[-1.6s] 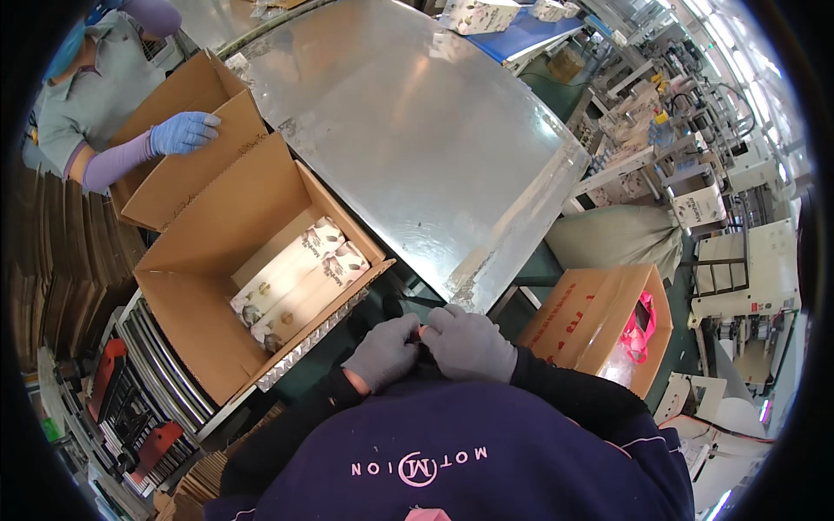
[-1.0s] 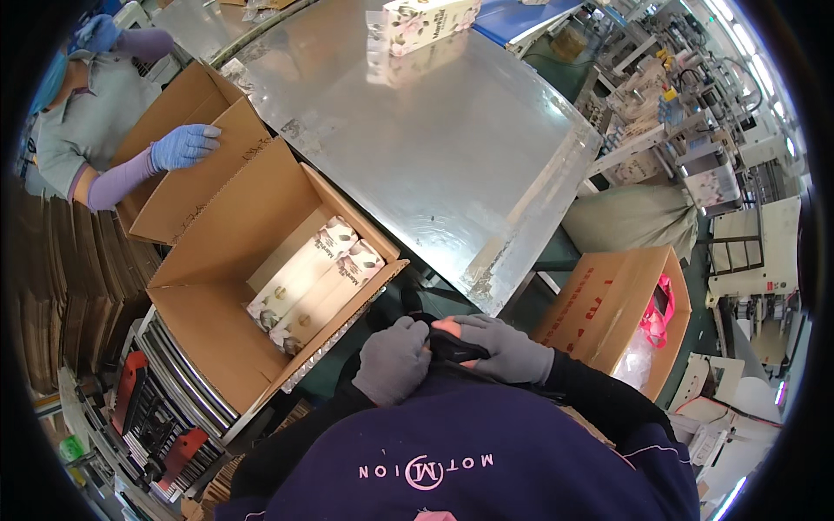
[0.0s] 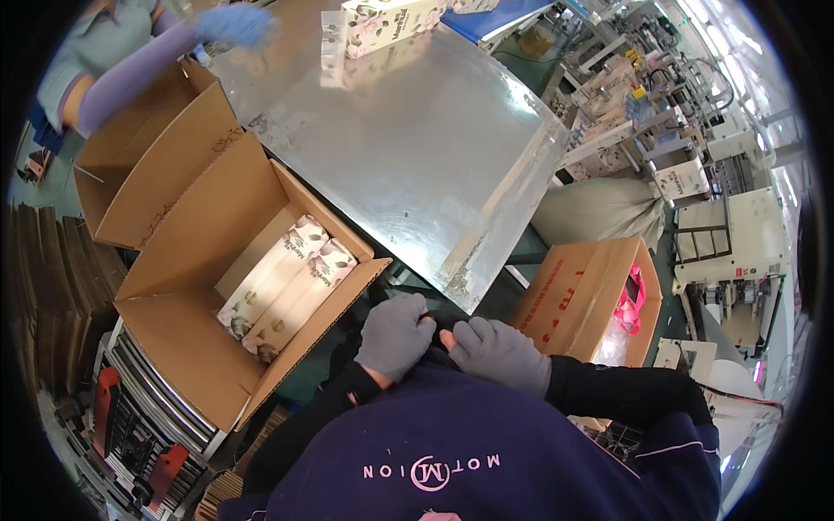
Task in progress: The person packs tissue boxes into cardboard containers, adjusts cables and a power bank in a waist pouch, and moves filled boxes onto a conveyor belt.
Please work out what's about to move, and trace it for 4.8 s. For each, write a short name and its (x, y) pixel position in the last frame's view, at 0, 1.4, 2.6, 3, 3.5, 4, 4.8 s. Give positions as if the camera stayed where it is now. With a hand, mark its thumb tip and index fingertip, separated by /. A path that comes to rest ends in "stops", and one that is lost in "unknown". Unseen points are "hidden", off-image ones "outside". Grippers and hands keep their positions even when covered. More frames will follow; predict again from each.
black cable bundle: hidden hidden (509, 364) (491, 329) (524, 347) (500, 349) (502, 344)
black power bank: hidden (450, 327) (459, 329) (449, 321) (481, 331) hidden hidden
left hand: (430, 320)/(421, 318) (423, 327)/(436, 313) (457, 346)/(467, 301) (450, 329)/(453, 305) (475, 330)/(478, 309) (521, 308)/(485, 293) (524, 322)/(499, 312)
right hand: (456, 350)/(459, 338) (474, 353)/(463, 323) (463, 308)/(459, 308) (498, 337)/(497, 313) (507, 377)/(520, 342) (519, 372)/(527, 359) (529, 382)/(533, 370)

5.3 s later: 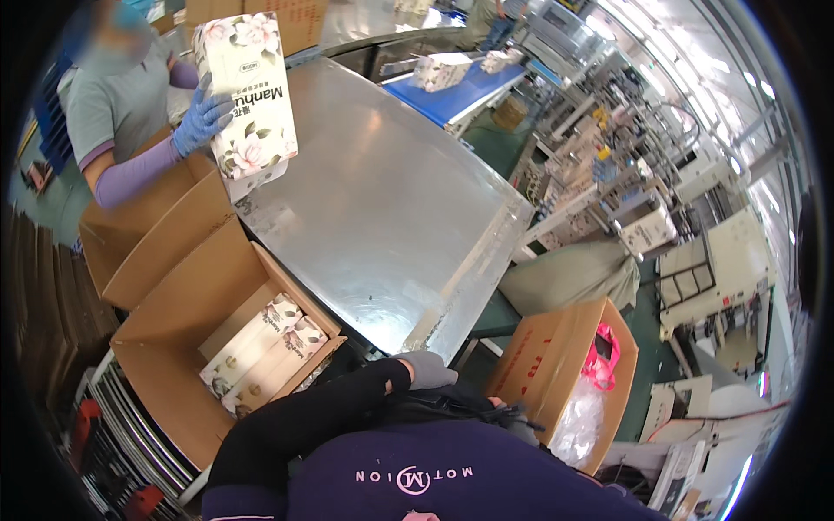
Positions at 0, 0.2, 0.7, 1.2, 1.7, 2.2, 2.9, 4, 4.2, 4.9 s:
black cable bundle: (469, 409) (521, 421) (523, 434) (522, 436) (485, 428) (455, 426) hidden hidden hidden hidden
black power bank: hidden hidden hidden hidden (404, 420) (394, 400) (405, 404) (392, 419) (407, 419) hidden
left hand: (453, 381)/(435, 381) (463, 388)/(452, 390) (464, 399)/(444, 393) (457, 401)/(454, 394) (372, 423)/(377, 402) (365, 409)/(359, 403) (387, 403)/(387, 398) (378, 419)/(377, 409) (381, 421)/(386, 411) (398, 407)/(382, 394)
right hand: (493, 430)/(501, 413) (495, 426)/(504, 406) (486, 426)/(496, 400) (460, 417)/(469, 391) (450, 422)/(436, 396) (434, 418)/(417, 400) (418, 419)/(406, 404) (411, 445)/(383, 429) (428, 441)/(417, 407) (428, 427)/(423, 389)

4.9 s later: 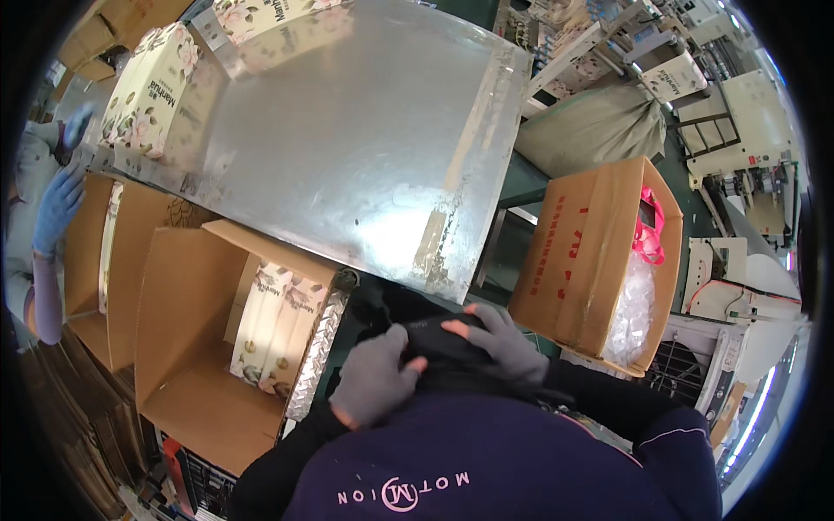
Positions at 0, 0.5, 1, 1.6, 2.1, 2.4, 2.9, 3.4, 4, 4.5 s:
black cable bundle: hidden hidden (526, 380) (528, 356) (524, 361) hidden hidden hidden hidden hidden
left hand: (423, 355)/(400, 345) (457, 360)/(428, 304) (477, 367)/(510, 350) (483, 368)/(499, 355) (489, 366)/(476, 352) (488, 366)/(473, 356) (498, 375)/(489, 360) (444, 357)/(461, 314) (401, 389)/(383, 365) (403, 381)/(389, 364)
right hand: (465, 364)/(449, 320) (521, 351)/(516, 322) (522, 344)/(519, 329) (505, 321)/(490, 317) (503, 323)/(501, 317) (527, 350)/(533, 336) (542, 377)/(554, 375) (556, 387)/(555, 375) (398, 378)/(401, 363) (404, 373)/(408, 358)

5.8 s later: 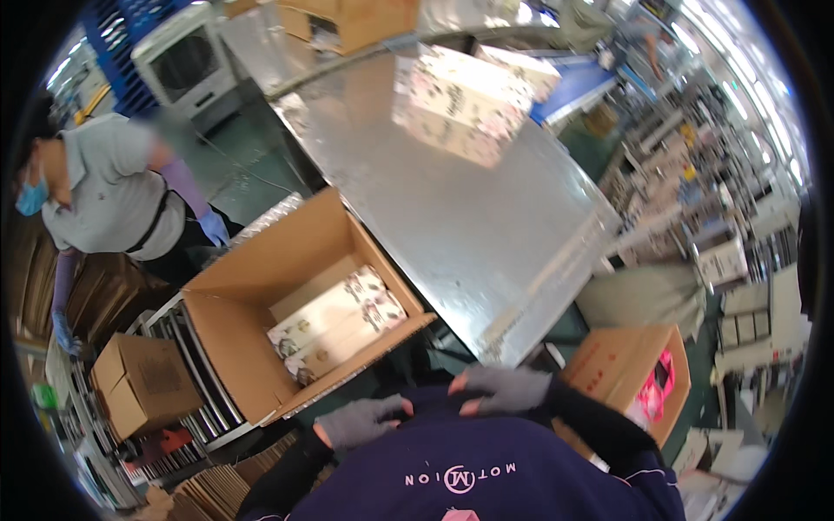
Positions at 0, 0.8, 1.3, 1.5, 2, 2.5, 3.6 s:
left hand: (398, 427)/(405, 412) outside/(398, 517) (351, 517)/(339, 503) (371, 472)/(371, 462) outside/(361, 517) outside/(400, 518) (157, 408)/(141, 390)
right hand: (474, 403)/(463, 381) (409, 443)/(405, 429) (440, 440)/(440, 422) (455, 430)/(456, 413) (441, 420)/(443, 405) (428, 410)/(429, 397) (489, 303)/(485, 278)

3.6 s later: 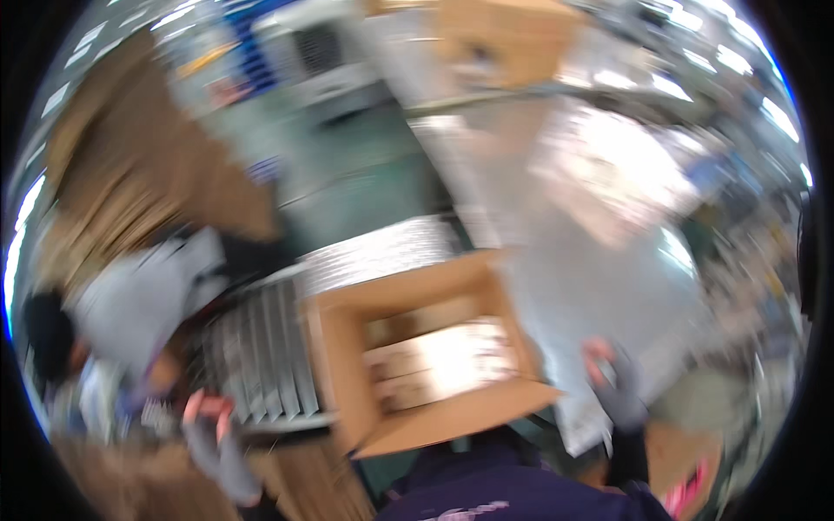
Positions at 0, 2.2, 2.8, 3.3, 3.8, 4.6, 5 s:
floral tissue pack: (619, 169) (555, 277) (422, 407) (426, 385) (452, 388) (448, 392) (434, 390)
floral tissue pack: hidden (586, 198) (516, 239) (396, 327) (412, 329) stops
left hand: (228, 419)/(211, 398) (583, 276)/(579, 271) (443, 408)/(442, 377) (440, 395)/(441, 361) (416, 415)/(419, 378) (416, 412)/(418, 372) (405, 410)/(411, 371)
right hand: (589, 372)/(592, 350) (608, 217)/(619, 192) (552, 331)/(538, 281) (434, 326)/(422, 302) (670, 449)/(676, 446) (619, 506)/(612, 507) (626, 514)/(616, 520)

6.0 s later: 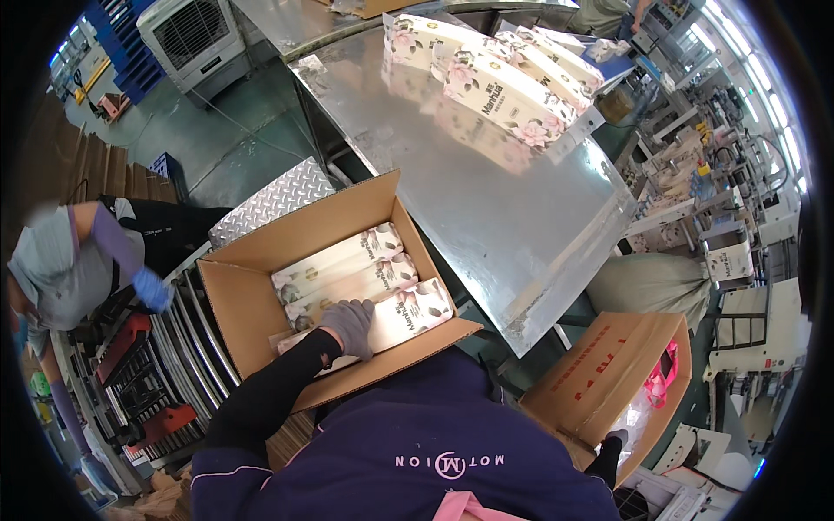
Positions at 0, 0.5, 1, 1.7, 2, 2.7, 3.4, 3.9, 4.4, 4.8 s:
large brown cardboard box: (332, 287) (332, 287) (332, 287) (332, 287) (332, 287) (332, 287) (314, 283) (261, 324) (233, 323) (241, 341)
floral tissue pack: (506, 98) (506, 98) (506, 98) (442, 190) (424, 197) (341, 271) (321, 299) (321, 299) hidden hidden
floral tissue pack: (427, 42) (427, 42) (427, 42) (427, 42) (430, 53) (515, 171) (291, 258) (233, 293) hidden hidden
left hand: (364, 355)/(356, 314) (365, 355)/(357, 314) (330, 271)/(336, 279) (447, 173)/(458, 130) (447, 177)/(458, 151) (315, 283)/(310, 231) (276, 317)/(249, 310) (183, 344)/(184, 344) (224, 328)/(226, 347) (168, 323)/(151, 324)
right hand: (602, 418)/(607, 424) (675, 388)/(681, 392) (368, 268)/(367, 263) (467, 131)/(471, 117) (437, 65)/(460, 50) (548, 196)/(557, 175) (337, 261)/(323, 230) (381, 261)/(387, 255) (275, 345)/(253, 312) (282, 265)/(286, 243)

